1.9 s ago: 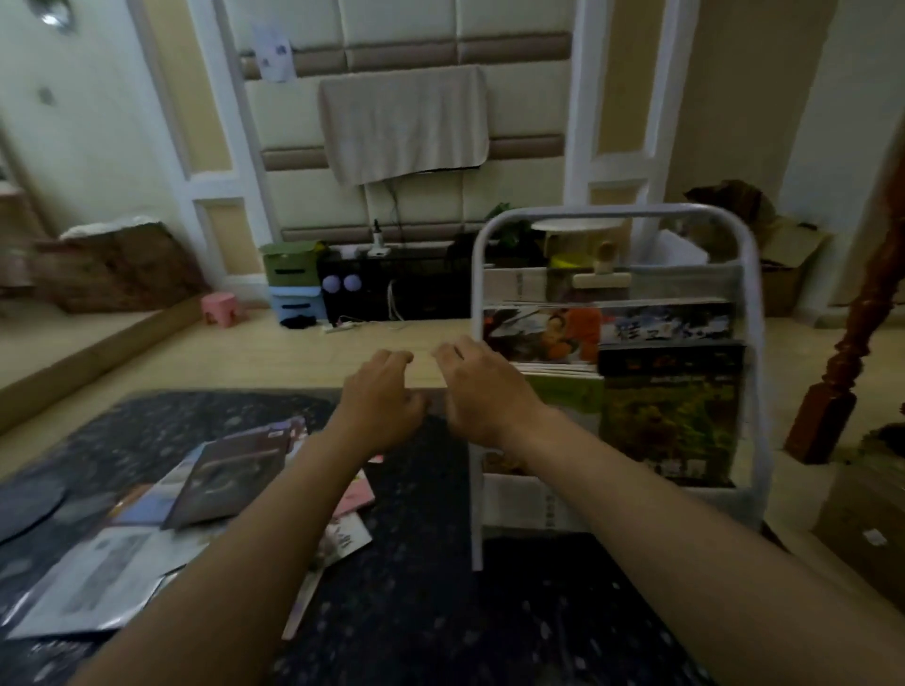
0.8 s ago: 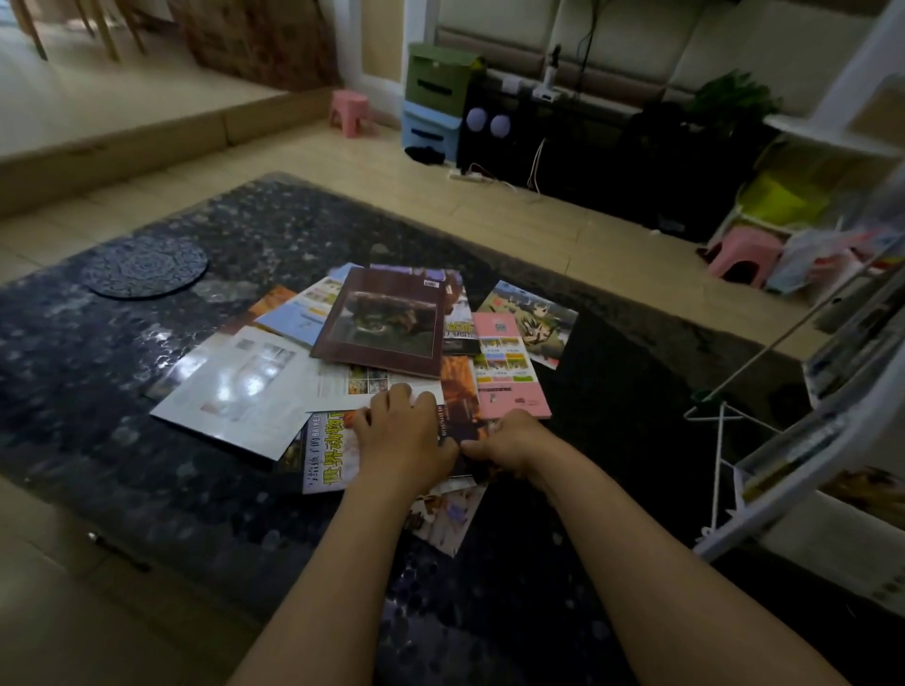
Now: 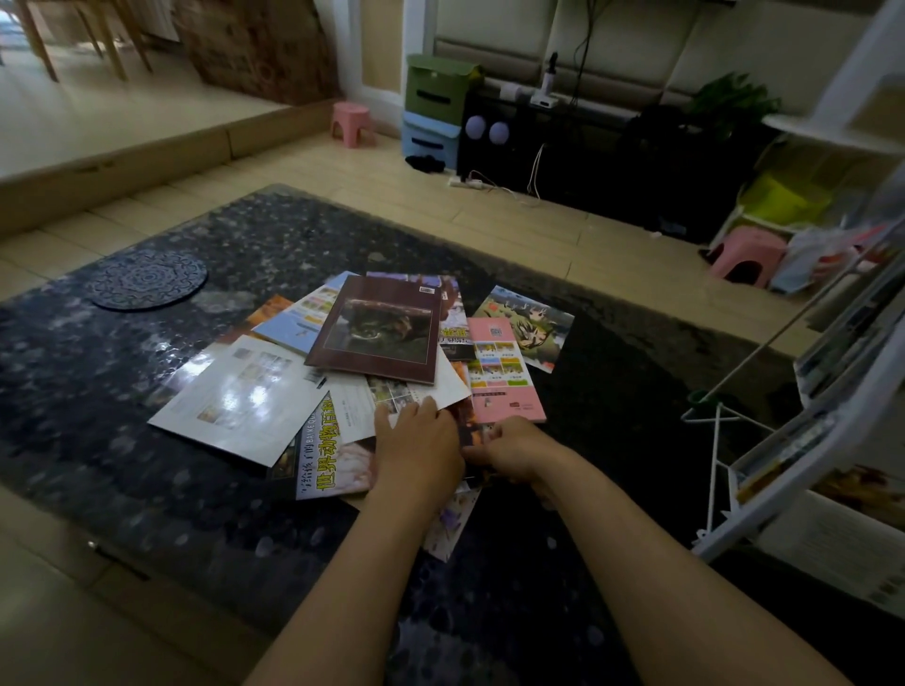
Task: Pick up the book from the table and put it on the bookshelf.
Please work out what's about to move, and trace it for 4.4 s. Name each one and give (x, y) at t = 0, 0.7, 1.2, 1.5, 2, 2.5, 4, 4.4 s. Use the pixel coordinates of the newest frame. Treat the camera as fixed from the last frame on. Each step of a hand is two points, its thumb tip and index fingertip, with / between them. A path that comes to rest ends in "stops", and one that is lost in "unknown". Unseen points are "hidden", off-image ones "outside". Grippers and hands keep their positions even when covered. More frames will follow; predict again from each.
Nezha picture book with white back: (396, 395) (475, 335) (534, 312) (677, 254) outside outside outside outside
left hand: (448, 439)/(444, 419) (425, 359)/(436, 341) (471, 359)/(428, 320) (624, 317)/(551, 221) outside outside outside (663, 276)/(648, 194)
right hand: (465, 448)/(477, 449) (490, 399)/(484, 413) (592, 338)/(586, 307) (806, 241)/(800, 212) outside outside outside (755, 273)/(758, 210)

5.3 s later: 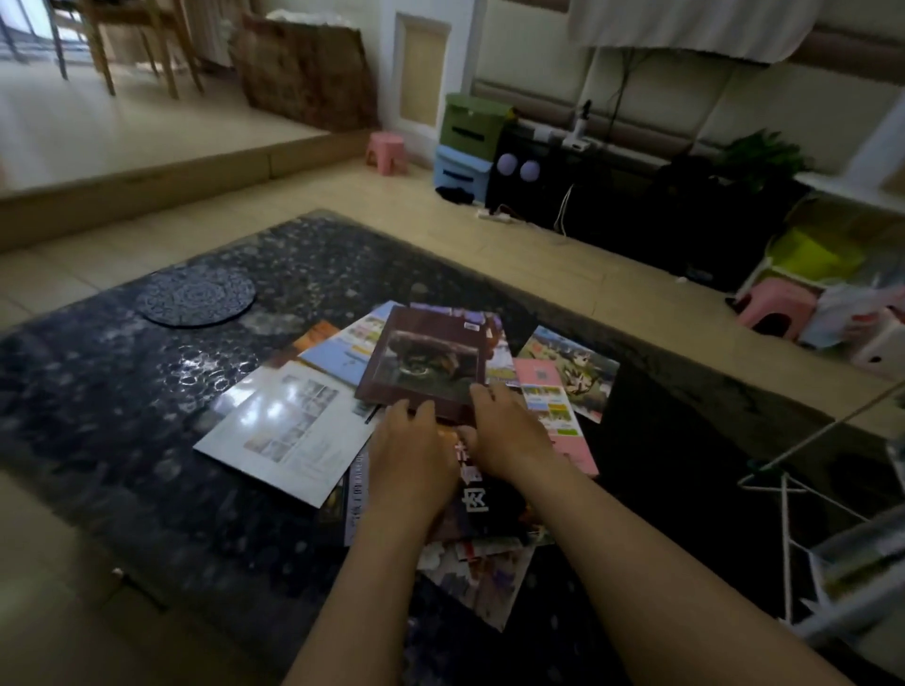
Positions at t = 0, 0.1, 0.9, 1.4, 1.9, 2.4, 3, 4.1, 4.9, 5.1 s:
brown reptile book: (426, 362) (424, 358) (449, 378) (607, 417) outside outside outside outside outside outside
left hand: (440, 435)/(427, 408) (435, 428)/(421, 404) (414, 431)/(425, 400) (589, 419)/(599, 396) outside outside outside outside (535, 418)/(525, 379) (469, 516)/(453, 449)
right hand: (459, 421)/(472, 384) (448, 416)/(459, 378) (504, 435)/(491, 421) (718, 436)/(703, 373) outside unknown

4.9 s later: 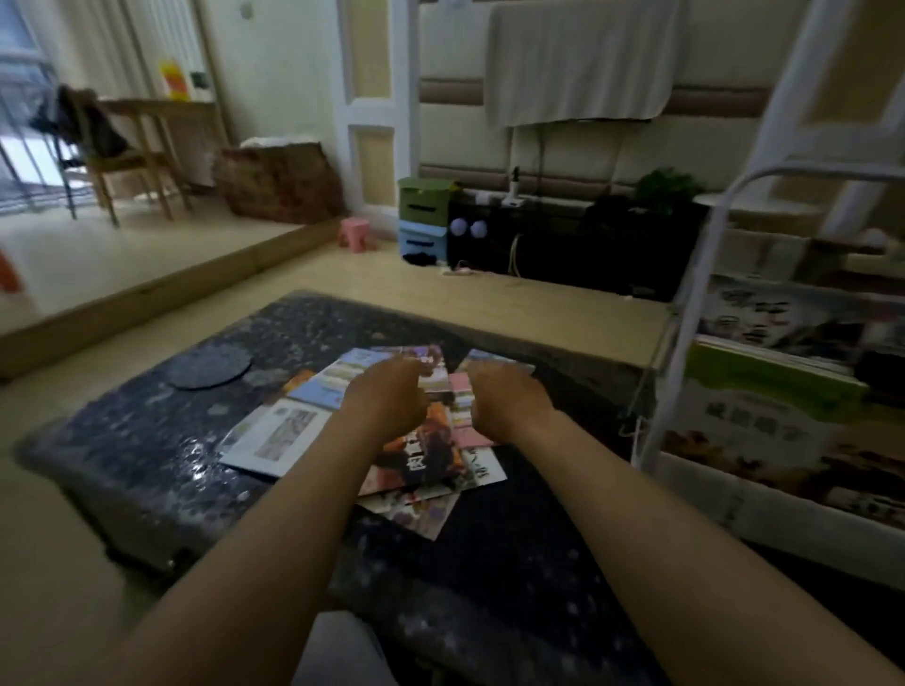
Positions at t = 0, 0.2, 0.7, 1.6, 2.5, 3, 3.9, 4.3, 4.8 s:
orange carnivore book with lion cover: (407, 450) (407, 450) (394, 448) (446, 435) (734, 368) outside (873, 458) (860, 455) (856, 456)
left hand: (423, 388)/(421, 369) (403, 467)/(393, 430) (394, 490)/(389, 447) (421, 415)/(421, 429) (741, 294)/(788, 262) outside (876, 412)/(892, 336) (864, 409)/(897, 323) (861, 409)/(891, 331)
right hand: (476, 402)/(470, 371) (423, 457)/(425, 425) (427, 479)/(422, 463) (492, 488)/(485, 473) (812, 350)/(877, 234) outside outside outside outside

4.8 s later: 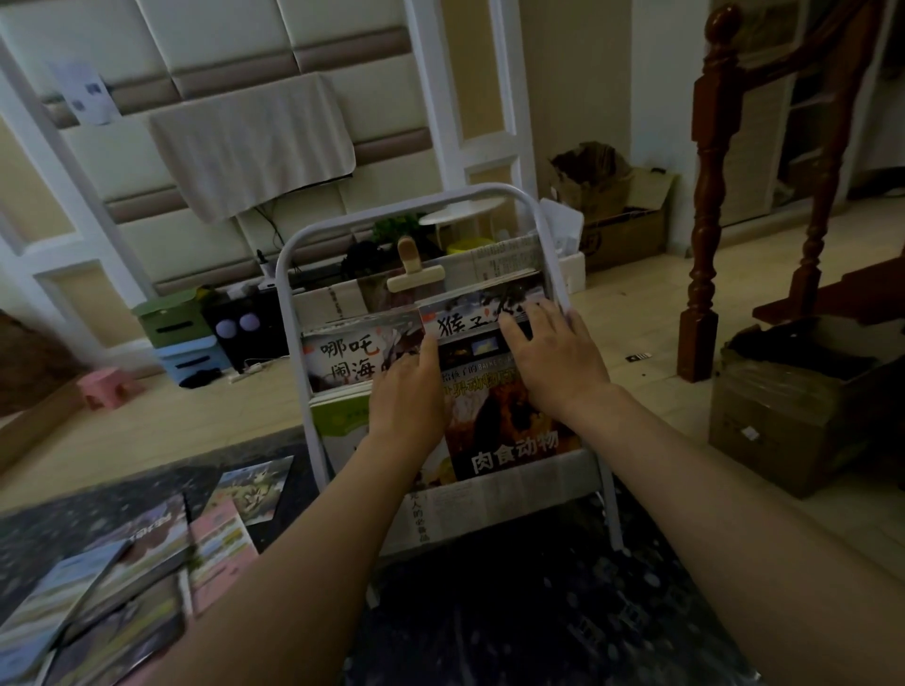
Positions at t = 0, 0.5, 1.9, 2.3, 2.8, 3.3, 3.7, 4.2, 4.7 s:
orange carnivore book with lion cover: (502, 410) (510, 403) hidden hidden hidden (560, 400) (560, 400) (560, 400) hidden
dark brown bird book: (120, 634) (120, 634) (142, 632) (136, 639) (139, 648) (180, 583) (260, 514) (455, 391) (508, 384)
left hand: (447, 392)/(429, 327) (451, 392)/(420, 325) outside/(109, 669) outside outside (183, 604)/(185, 595) (216, 479)/(206, 398) (401, 337)/(381, 316) (454, 346)/(439, 309)
right hand: (533, 365)/(506, 305) (505, 382)/(495, 308) outside/(150, 634) (169, 666)/(154, 648) (161, 650)/(170, 631) (202, 551)/(211, 543) (239, 432)/(228, 432) (444, 327)/(432, 300) (517, 302)/(497, 284)

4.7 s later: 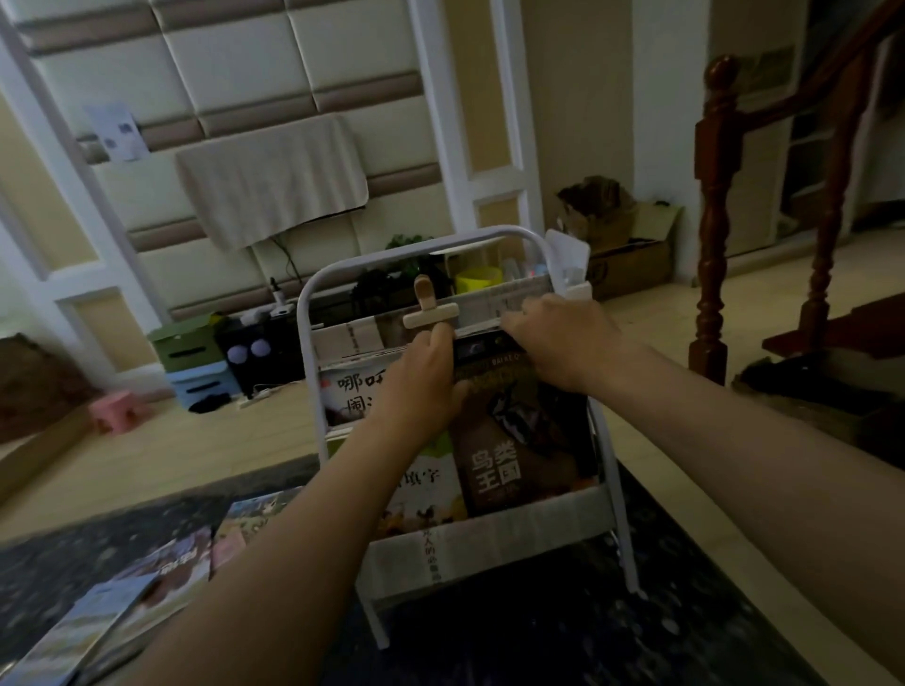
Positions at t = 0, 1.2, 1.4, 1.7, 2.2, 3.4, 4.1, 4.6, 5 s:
dark brown bird book: (520, 421) (520, 446) (520, 443) (536, 429) stops
pink idiom puzzle book: outside outside outside outside outside (149, 683) (146, 668) (151, 658) (195, 588)
left hand: (468, 384)/(454, 348) (471, 419)/(455, 367) (463, 421)/(455, 383) (382, 434)/(378, 390) (131, 575)/(132, 553) outside/(167, 671) (173, 676)/(170, 685) (193, 664)/(196, 653) (218, 609)/(206, 590)
right hand: (529, 342)/(510, 323) (519, 399)/(500, 345) (519, 405)/(501, 343) (416, 406)/(410, 364) (216, 526)/(212, 502) outside/(213, 661) (220, 681)/(208, 633) (208, 646)/(216, 629) (221, 606)/(226, 548)

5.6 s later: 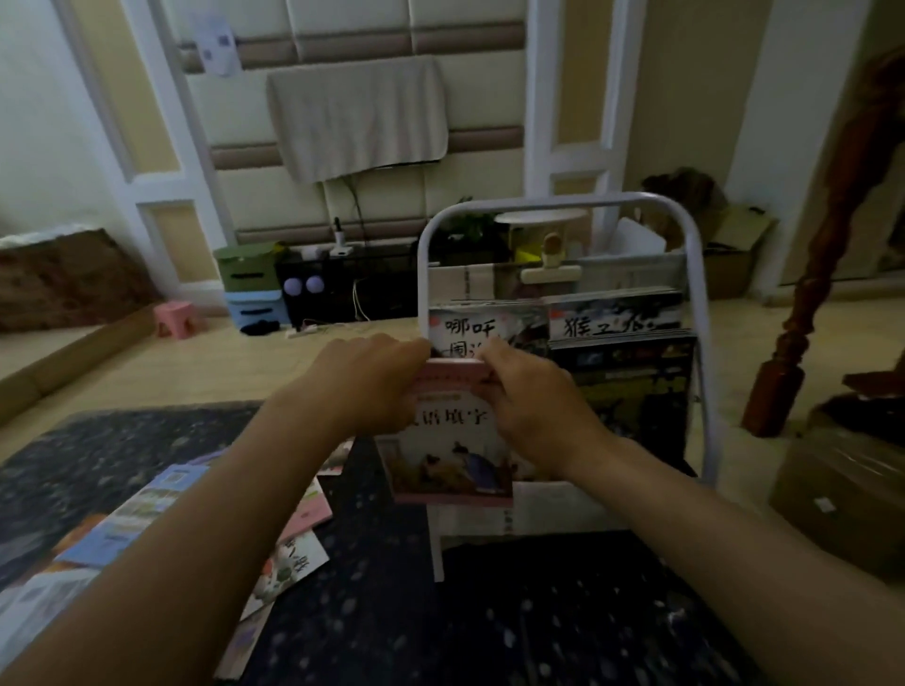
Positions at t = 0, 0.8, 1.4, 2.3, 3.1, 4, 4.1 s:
pink idiom puzzle book: (445, 431) (495, 426) (493, 432) (489, 434) (509, 422) stops
left hand: (422, 395)/(427, 356) (463, 400)/(464, 366) (474, 411)/(474, 344) (459, 422)/(471, 351) (277, 467)/(265, 403) (261, 556)/(253, 532) (263, 552)/(254, 528)
right hand: (479, 377)/(483, 370) (535, 370)/(534, 369) (532, 393)/(537, 362) (505, 380)/(499, 351) (313, 462)/(318, 389) (301, 542)/(311, 505) (300, 539)/(312, 506)

